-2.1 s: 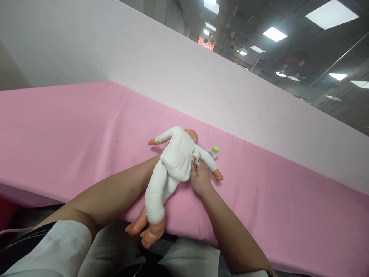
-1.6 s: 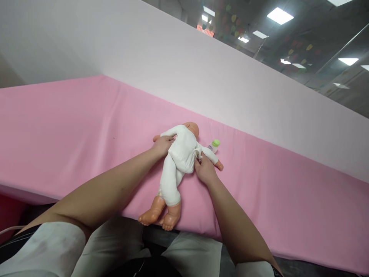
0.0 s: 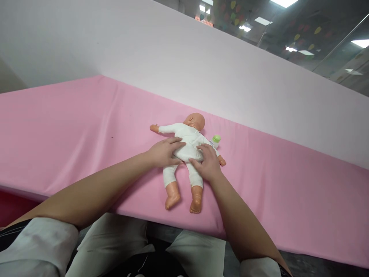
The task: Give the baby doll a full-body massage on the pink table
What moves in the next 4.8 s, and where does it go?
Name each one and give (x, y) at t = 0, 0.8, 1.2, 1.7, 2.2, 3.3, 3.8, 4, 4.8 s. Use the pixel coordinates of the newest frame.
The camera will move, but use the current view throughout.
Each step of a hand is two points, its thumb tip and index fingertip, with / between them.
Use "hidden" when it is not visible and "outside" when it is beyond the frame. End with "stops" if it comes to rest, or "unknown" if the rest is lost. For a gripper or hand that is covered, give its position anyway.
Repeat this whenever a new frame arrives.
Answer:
baby doll with white cloth body: (187, 148) (184, 153) (184, 154) (184, 153) (183, 157) stops
left hand: (181, 162)/(185, 144) (186, 158)/(180, 161) (185, 158)/(185, 160) (184, 156)/(190, 151) (183, 161)/(186, 155) (185, 157)/(189, 148) (186, 157)/(190, 148) (185, 158)/(191, 142) (186, 156)/(190, 143)
right hand: (191, 159)/(196, 147) (191, 160)/(189, 162) (188, 163)/(185, 163) (192, 158)/(189, 153) (188, 163)/(186, 157) (189, 158)/(189, 147) (188, 160)/(188, 146) (187, 159)/(191, 143) (187, 156)/(189, 142)

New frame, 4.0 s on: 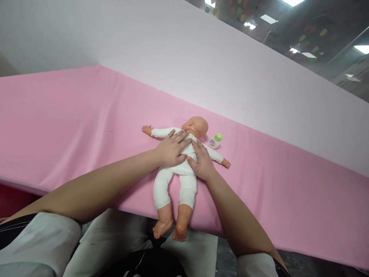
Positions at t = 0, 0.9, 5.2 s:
baby doll with white cloth body: (182, 156) (182, 156) (190, 168)
left hand: (186, 156)/(191, 140) (187, 154)/(191, 141) (188, 167)/(195, 153)

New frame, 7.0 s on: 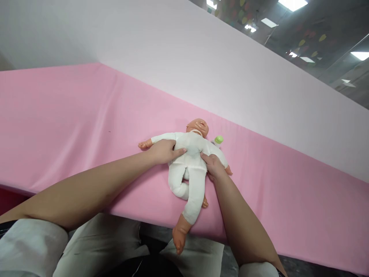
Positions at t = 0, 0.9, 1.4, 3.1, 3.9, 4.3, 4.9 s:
baby doll with white cloth body: (191, 154) (190, 149) (191, 148) (187, 160) stops
left hand: (186, 151)/(176, 153) (172, 163)/(187, 151) (180, 156)/(185, 149) (197, 123)/(193, 121) (196, 127)/(196, 122) (193, 128)/(193, 121) (193, 126)/(193, 121)
right hand: (200, 153)/(199, 157) (198, 166)/(196, 155) (198, 165)/(195, 157) (204, 129)/(204, 126) (202, 129)/(204, 127) (201, 131)/(204, 126) (203, 130)/(204, 126)

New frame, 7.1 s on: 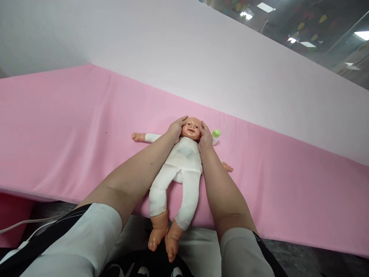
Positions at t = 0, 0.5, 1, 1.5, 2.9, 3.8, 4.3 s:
left hand: (188, 122)/(189, 116) (193, 124)/(191, 118) (188, 122)/(189, 117) (193, 126)/(191, 119) (191, 123)/(191, 119) (191, 133)/(188, 124) (189, 129)/(189, 125)
right hand: (199, 127)/(201, 122) (196, 124)/(201, 123) (199, 126)/(201, 122) (194, 125)/(201, 121) (201, 124)/(201, 122) (189, 134)/(201, 125) (193, 132)/(202, 125)

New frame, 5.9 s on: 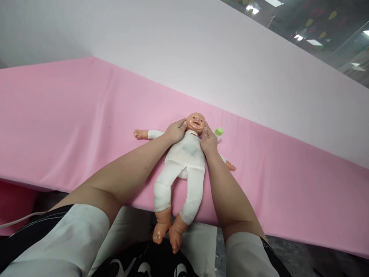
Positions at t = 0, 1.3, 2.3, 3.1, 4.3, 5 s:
right hand: (204, 127)/(206, 122) (203, 126)/(205, 123) (204, 127)/(204, 122) (198, 128)/(204, 122) (202, 126)/(204, 121) (196, 129)/(203, 123)

